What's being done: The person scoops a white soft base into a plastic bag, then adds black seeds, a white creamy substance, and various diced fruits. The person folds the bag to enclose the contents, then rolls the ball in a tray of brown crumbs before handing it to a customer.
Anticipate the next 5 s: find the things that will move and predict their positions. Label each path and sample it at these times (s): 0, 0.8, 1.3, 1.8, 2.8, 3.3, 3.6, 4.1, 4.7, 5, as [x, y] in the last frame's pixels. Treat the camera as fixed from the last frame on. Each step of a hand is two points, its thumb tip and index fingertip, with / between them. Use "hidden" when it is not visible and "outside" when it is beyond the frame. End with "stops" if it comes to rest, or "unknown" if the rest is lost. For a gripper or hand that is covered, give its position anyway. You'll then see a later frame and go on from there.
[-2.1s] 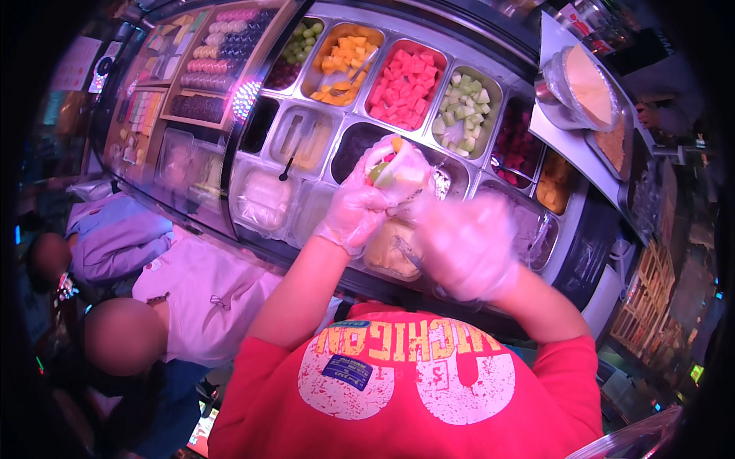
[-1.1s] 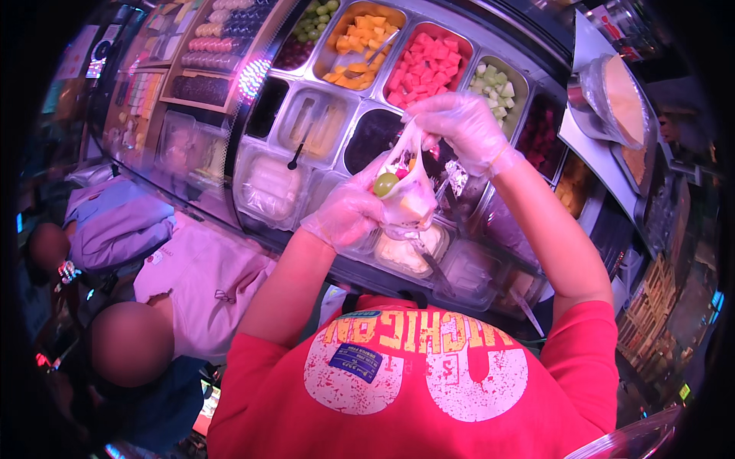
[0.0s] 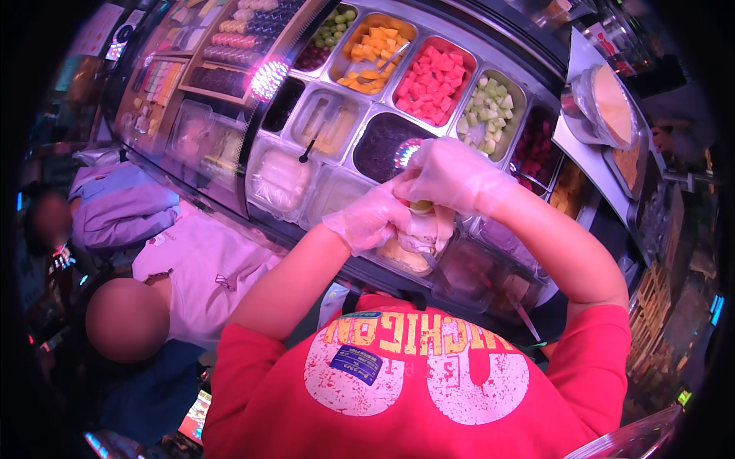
white fruit-filled dough ball: [425, 224] [394, 208] [380, 195] [368, 201] [325, 260] [318, 249] [328, 240] [349, 220] [397, 238] [403, 222]
left hand: [410, 228]/[438, 189] [377, 191]/[401, 174] [356, 192]/[380, 166] [349, 212]/[365, 175] [344, 280]/[312, 223] [311, 275]/[315, 229] [320, 264]/[334, 221] [347, 236]/[331, 193] [404, 253]/[414, 214] [431, 231]/[402, 156]
right hand: [409, 193]/[416, 182] [381, 180]/[374, 174] [413, 234]/[410, 212] [380, 233]/[388, 228] [310, 242]/[297, 206] [343, 221]/[355, 221] [355, 244]/[354, 236] [392, 228]/[391, 219] [393, 232]/[380, 211] [417, 192]/[393, 165]

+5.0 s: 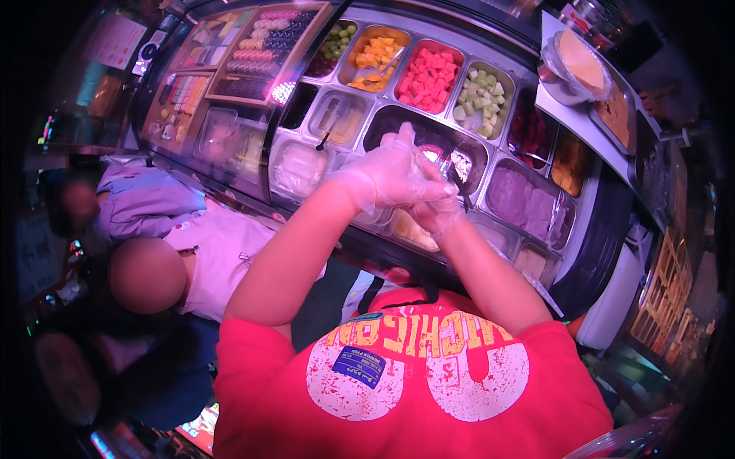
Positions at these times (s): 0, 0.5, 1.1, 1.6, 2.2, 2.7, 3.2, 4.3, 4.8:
white fruit-filled dough ball: [409, 186] [398, 168] [381, 150] [360, 159] [371, 171] [377, 164] [385, 171] [378, 186] [389, 172]
left hand: [433, 188]/[402, 130] [369, 144]/[381, 121] [323, 145]/[366, 118] [355, 145]/[359, 128] [380, 157]/[382, 148] [389, 152]/[390, 141] [396, 153]/[396, 143] [354, 163]/[381, 152] [300, 140]/[368, 127]
right hand: [417, 154]/[396, 141] [419, 142]/[388, 124] [412, 118]/[383, 110] [368, 136]/[364, 137] [379, 155]/[374, 150] [397, 134]/[393, 130] [400, 139]/[399, 136] [426, 163]/[408, 156] [439, 145]/[414, 132]

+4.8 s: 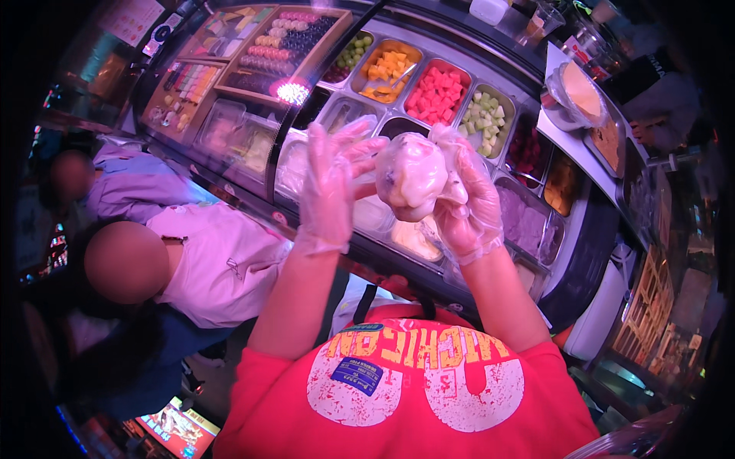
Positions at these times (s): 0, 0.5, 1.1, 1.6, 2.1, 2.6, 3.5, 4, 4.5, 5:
white fruit-filled dough ball: [412, 174] [433, 228] [417, 251] [409, 285] [441, 248] [398, 265] [400, 261] [401, 267] [394, 265] [395, 250]
left hand: [332, 132]/[393, 131] [423, 192]/[431, 180] [380, 214]/[424, 204] [367, 229]/[440, 246] [385, 227]/[404, 202] [387, 269]/[407, 225] [411, 254]/[413, 236] [356, 241]/[390, 214] [382, 241]/[396, 232] [312, 210]/[378, 197]
right hand: [463, 153]/[439, 140] [448, 199]/[440, 195] [439, 239]/[440, 237] [423, 269]/[411, 254] [471, 212]/[441, 224] [420, 253]/[410, 244] [415, 241]/[414, 233] [455, 219]/[441, 207] [417, 257]/[414, 233] [510, 231]/[443, 206]

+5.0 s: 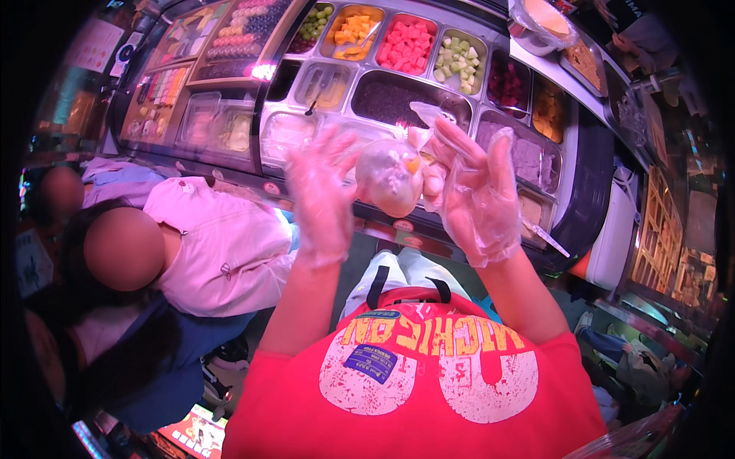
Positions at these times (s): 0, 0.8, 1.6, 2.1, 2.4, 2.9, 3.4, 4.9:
white fruit-filled dough ball: [389, 177] [406, 177] [473, 176] [580, 190] [609, 199] [602, 205] [594, 195] [594, 191]
clear plastic lid with paper bags on top: hidden hidden hidden [661, 139] [661, 139] [661, 139] [653, 130] [660, 121]
left hand: [296, 152]/[362, 131] [384, 150]/[398, 148] [422, 150]/[460, 147] [597, 204]/[565, 163] [623, 216]/[594, 174] [614, 218]/[595, 198] [606, 199]/[589, 189] [603, 190]/[587, 186]
right hand: [503, 137]/[429, 125] [410, 160]/[406, 145] [486, 159]/[468, 141] [599, 175]/[572, 165] [629, 183]/[600, 171] [650, 159]/[643, 155] [646, 142]/[643, 145] [654, 133]/[665, 122]

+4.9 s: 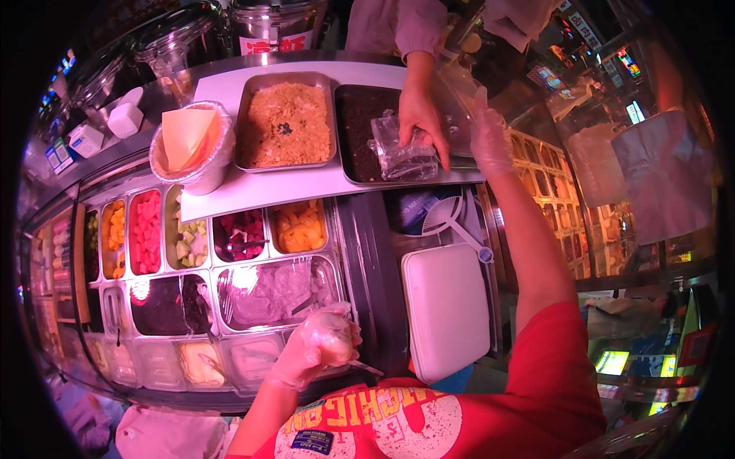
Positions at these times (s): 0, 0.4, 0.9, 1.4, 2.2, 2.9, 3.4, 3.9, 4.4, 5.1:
white fruit-filled dough ball: [331, 337] [333, 342] [326, 340] [328, 345] [303, 300] [293, 290] [296, 301] [286, 288] [277, 275] [361, 228]
small white filled dough piece: hidden hidden hidden hidden hidden [303, 316] [307, 333] [301, 332] [295, 340] [286, 304]
clear plastic lid with paper bags on top: [462, 103] [464, 110] [453, 80] [466, 264] [434, 323] stops
left hand: [315, 357]/[343, 310] [321, 360]/[348, 314] [313, 360]/[339, 316] [306, 361]/[344, 315] [315, 320]/[316, 271] [306, 288]/[309, 270] [305, 310]/[324, 292] [301, 284]/[315, 281] [300, 317]/[312, 311] [284, 266]/[293, 275]
right hand: [467, 122]/[476, 95] [446, 144]/[455, 108] [462, 117]/[455, 84] [466, 306]/[462, 286] [315, 262]/[324, 203] [293, 253]/[275, 238] [286, 316]/[259, 256] [274, 316]/[260, 233] [261, 304]/[260, 226] [309, 288]/[324, 150]

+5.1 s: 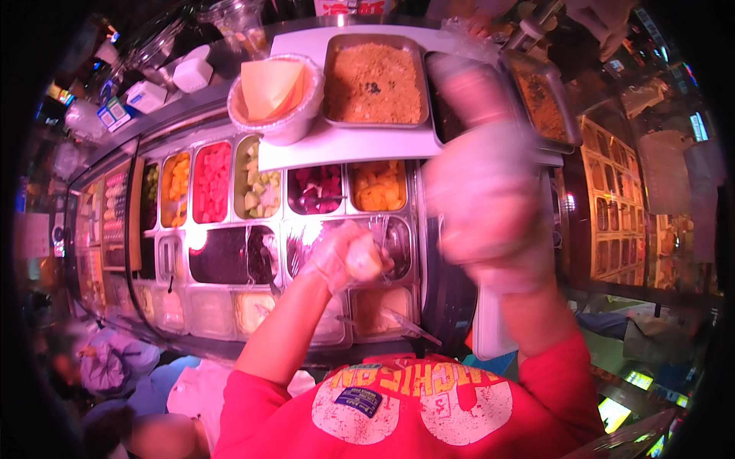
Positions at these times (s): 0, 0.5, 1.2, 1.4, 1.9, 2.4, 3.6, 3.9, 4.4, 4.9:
white fruit-filled dough ball: [482, 189] [516, 221] [533, 213] [526, 205] [500, 233] [500, 191] [490, 215] [492, 221] [493, 226] [535, 69]
small white filled dough piece: [365, 259] [397, 244] [369, 56] stops
metal tray of orange-brown crumbs: [543, 102] [543, 102] [543, 102] [543, 102] [543, 102] [543, 102] [550, 106] [558, 112] [560, 109] [538, 116]
left hand: [368, 222]/[376, 231] [372, 214]/[392, 204] [397, 45]/[373, 45] [449, 53]/[438, 43] [469, 196]/[482, 206] [495, 174]/[494, 174] [493, 183]/[493, 182] [494, 189]/[498, 190] [494, 192]/[496, 189] [552, 77]/[538, 64]
right hand: [428, 241]/[445, 109] [568, 221]/[492, 173] [555, 189]/[511, 175] [555, 174]/[507, 173] [535, 211]/[526, 180] [515, 187]/[520, 139] [569, 141]/[562, 140] [581, 129]/[576, 128] [591, 140]/[590, 140] [551, 153]/[545, 153]

